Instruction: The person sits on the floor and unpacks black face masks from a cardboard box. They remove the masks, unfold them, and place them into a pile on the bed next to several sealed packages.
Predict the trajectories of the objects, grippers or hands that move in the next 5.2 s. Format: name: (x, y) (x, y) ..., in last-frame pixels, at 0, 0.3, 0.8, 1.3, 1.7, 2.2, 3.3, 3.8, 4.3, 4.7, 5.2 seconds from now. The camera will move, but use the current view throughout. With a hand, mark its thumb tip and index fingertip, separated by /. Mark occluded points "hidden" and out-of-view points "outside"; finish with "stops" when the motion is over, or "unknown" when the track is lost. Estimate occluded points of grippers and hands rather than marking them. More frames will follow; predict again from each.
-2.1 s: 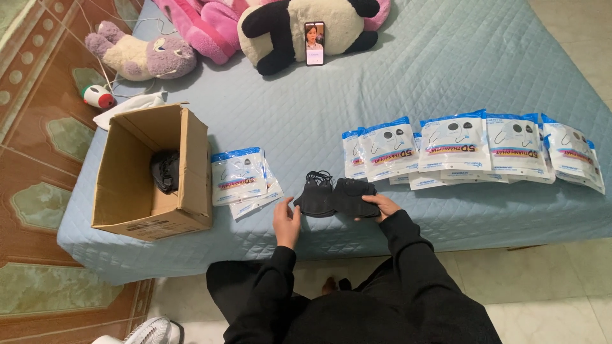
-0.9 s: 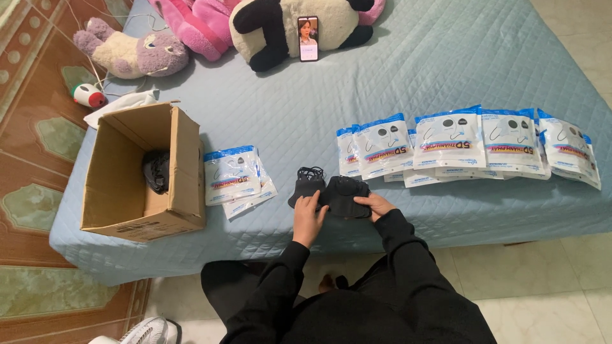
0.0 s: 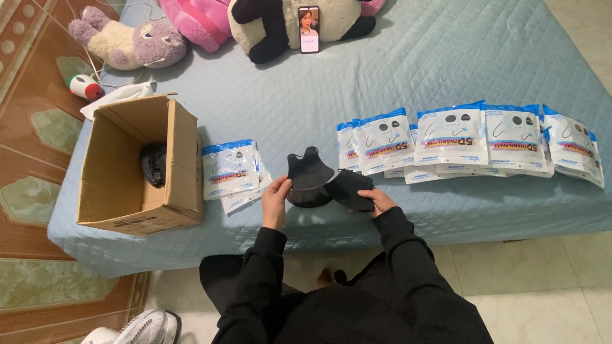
black face mask: (309, 172) (309, 187) (311, 188) (311, 189) (312, 188) (311, 188) (305, 185) (305, 185) (305, 185) hidden hidden
black face mask: hidden hidden hidden hidden hidden hidden hidden hidden (344, 193) (317, 175) (308, 186)
left hand: (290, 181)/(289, 176) (292, 192)/(291, 187) (293, 193)/(293, 188) (294, 195)/(294, 187) (294, 195)/(295, 187) (294, 195)/(294, 188) (289, 192)/(284, 184) (327, 196)/(319, 185) (327, 198)/(325, 188) (299, 183)/(298, 175) (294, 193)/(293, 183)

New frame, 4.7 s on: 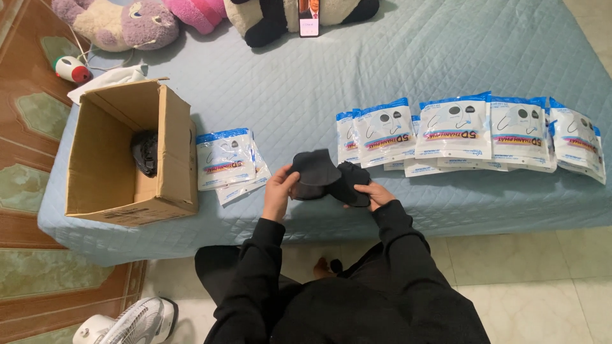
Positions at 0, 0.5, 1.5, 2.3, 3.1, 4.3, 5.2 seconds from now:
black face mask: (316, 168) (306, 178) (308, 180) (303, 179) (303, 179) hidden hidden
black face mask: hidden hidden hidden hidden (345, 184) (327, 176) (305, 180)
left hand: (296, 175)/(296, 167) (292, 184)/(290, 174) (293, 187)/(291, 176) (290, 186)/(285, 175) (332, 193)/(323, 175) (307, 179)/(305, 176) (289, 189)/(288, 177)
right hand: (352, 186)/(345, 174) (355, 186)/(347, 174) (357, 184)/(347, 173) (361, 175)/(346, 173) (354, 183)/(344, 175) stops

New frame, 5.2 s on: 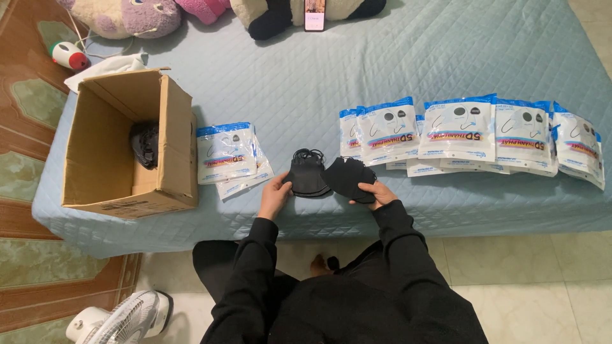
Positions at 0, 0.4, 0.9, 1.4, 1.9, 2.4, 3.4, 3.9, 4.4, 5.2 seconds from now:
black face mask: hidden hidden hidden (347, 182) (331, 179) (309, 175) stops
left hand: (290, 185)/(289, 173) (288, 183)/(289, 175) (285, 181)/(282, 170) (323, 182)/(322, 173) (309, 181)/(310, 178) (287, 182)/(287, 173) (287, 184)/(285, 175) (303, 182)/(303, 173) (332, 191)/(325, 175) (333, 191)/(328, 190)

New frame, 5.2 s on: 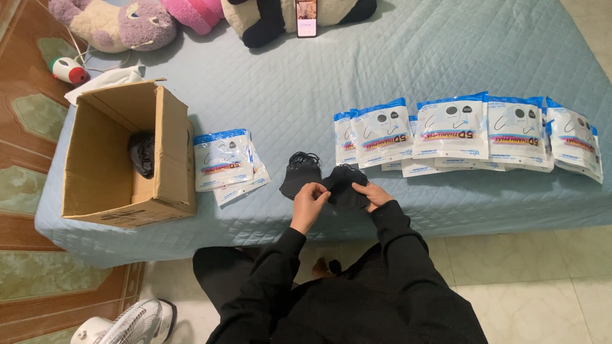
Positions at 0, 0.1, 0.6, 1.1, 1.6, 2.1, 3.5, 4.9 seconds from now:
black face mask: (343, 187) (344, 187) (337, 185) (307, 180) (307, 180) (304, 175) hidden hidden
black face mask: hidden hidden hidden hidden hidden (347, 184) (304, 178) (307, 182)
left hand: (330, 194)/(325, 193) (328, 194)/(324, 194) (316, 187)/(316, 179) (289, 184)/(289, 174) (287, 185)/(284, 176) (315, 185)/(310, 174) (287, 184)/(285, 175) (289, 186)/(289, 177)

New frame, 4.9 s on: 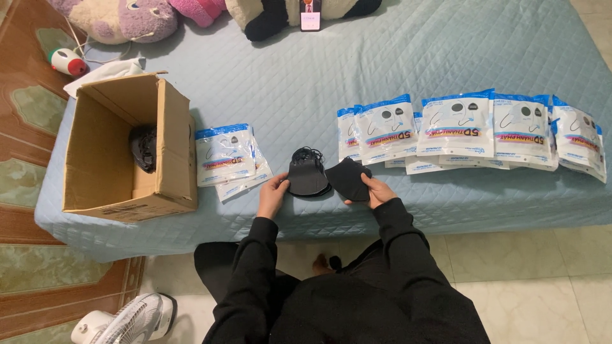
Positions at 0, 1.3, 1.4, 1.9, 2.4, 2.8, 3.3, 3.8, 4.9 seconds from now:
black face mask: hidden hidden hidden hidden (344, 183) (341, 184) (304, 169) (306, 177) (300, 170)
left hand: (289, 181)/(289, 173) (288, 181)/(288, 173) (287, 181)/(287, 173) (308, 180)/(304, 170) (326, 187)/(321, 175) (319, 189)/(319, 184) (286, 178)/(285, 169) (285, 183)/(285, 173) (327, 186)/(318, 173)

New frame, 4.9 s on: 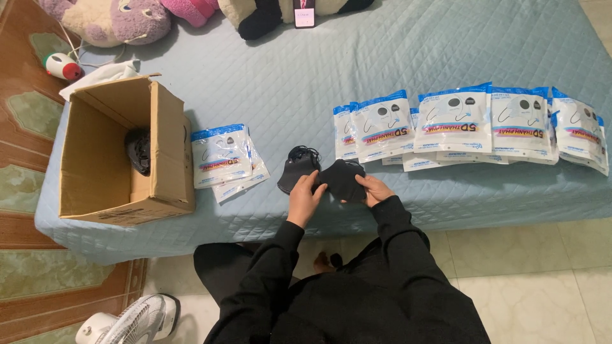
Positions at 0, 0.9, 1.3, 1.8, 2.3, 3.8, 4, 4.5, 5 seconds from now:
stack of black face masks: (343, 181) (342, 181) (343, 182) (345, 181) (355, 183) (352, 200) (346, 201) (333, 209) (349, 202)
black face mask: (342, 181) (340, 180) (341, 180) (314, 155) (305, 178) (304, 177) (304, 177) (304, 177) hidden
black face mask: hidden hidden hidden hidden hidden hidden (345, 201) (330, 208) (304, 166)
left hand: (326, 186)/(316, 172) (317, 184)/(316, 174) (318, 184)/(317, 182) (291, 165)/(290, 164) (284, 186)/(281, 182) (281, 185)/(280, 176) (290, 185)/(288, 177) (310, 204)/(309, 195) (278, 173)/(278, 165)
right hand: (355, 175)/(346, 179) (352, 179)/(344, 177) (353, 180)/(345, 176) (355, 178)/(347, 174) (361, 185)/(357, 176) (370, 195)/(355, 192) (365, 195)/(349, 194) (343, 202)/(335, 203) (362, 196)/(355, 197)

